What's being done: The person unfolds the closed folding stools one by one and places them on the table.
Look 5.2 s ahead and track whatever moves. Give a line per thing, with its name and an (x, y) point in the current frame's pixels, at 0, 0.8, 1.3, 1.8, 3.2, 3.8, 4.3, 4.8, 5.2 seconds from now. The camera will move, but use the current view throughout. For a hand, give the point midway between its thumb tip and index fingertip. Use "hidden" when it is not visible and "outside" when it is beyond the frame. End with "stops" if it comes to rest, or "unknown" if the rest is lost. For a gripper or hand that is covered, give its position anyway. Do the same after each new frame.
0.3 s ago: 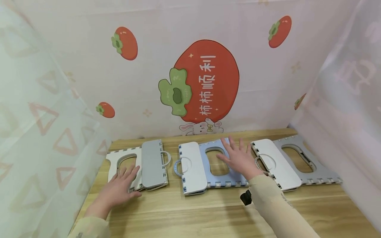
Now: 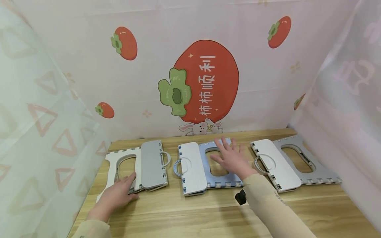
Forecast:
left hand: (133, 186) (131, 193) stops
right hand: (211, 147) (189, 152) (178, 155) (168, 159) (158, 163) (157, 167) (156, 167) (158, 168) (162, 167)

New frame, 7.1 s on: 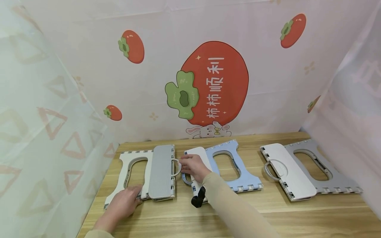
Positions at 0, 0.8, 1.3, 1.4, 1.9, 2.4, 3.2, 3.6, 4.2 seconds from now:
right hand: (177, 160) (176, 161) (176, 164) (176, 165) (175, 163) (175, 161) (174, 156) (174, 153) (172, 150)

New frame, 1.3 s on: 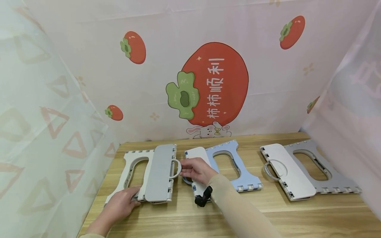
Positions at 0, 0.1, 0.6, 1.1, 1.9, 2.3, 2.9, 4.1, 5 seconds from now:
white and gray folding stool: (148, 175) (148, 174) (148, 174) (149, 173) (152, 171) (153, 170) (154, 170) (156, 165) (158, 164)
left hand: (137, 198) (138, 198) (137, 198) (138, 197) (140, 194) (142, 194) (142, 193) (146, 189) (150, 188)
right hand: (176, 164) (176, 164) (175, 163) (175, 160) (175, 155) (175, 153) (173, 150) (169, 144) (168, 140)

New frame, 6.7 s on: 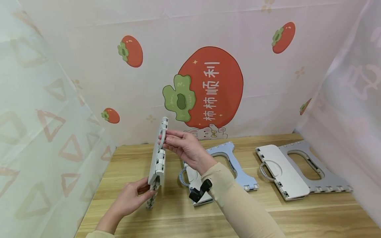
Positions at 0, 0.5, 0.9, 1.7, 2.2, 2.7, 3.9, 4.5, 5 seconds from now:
right hand: (161, 135) (160, 135) (157, 135) (158, 138) (161, 150) (159, 171) (151, 191) stops

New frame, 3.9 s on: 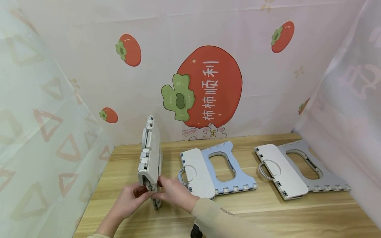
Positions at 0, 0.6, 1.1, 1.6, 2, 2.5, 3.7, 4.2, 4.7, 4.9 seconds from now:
white and gray folding stool: (151, 163) (152, 163) (153, 163) (153, 163) (151, 164) (148, 165) (145, 165) stops
left hand: (150, 189) (150, 189) (151, 189) (150, 189) (147, 190) (143, 192) (137, 194) (135, 192) stops

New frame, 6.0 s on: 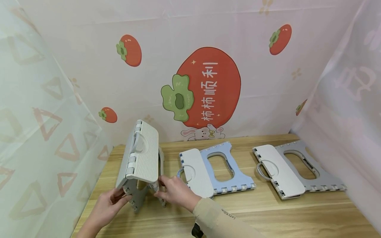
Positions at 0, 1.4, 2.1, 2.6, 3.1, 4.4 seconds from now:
left hand: (128, 192) (124, 191) (122, 191) (120, 191) stops

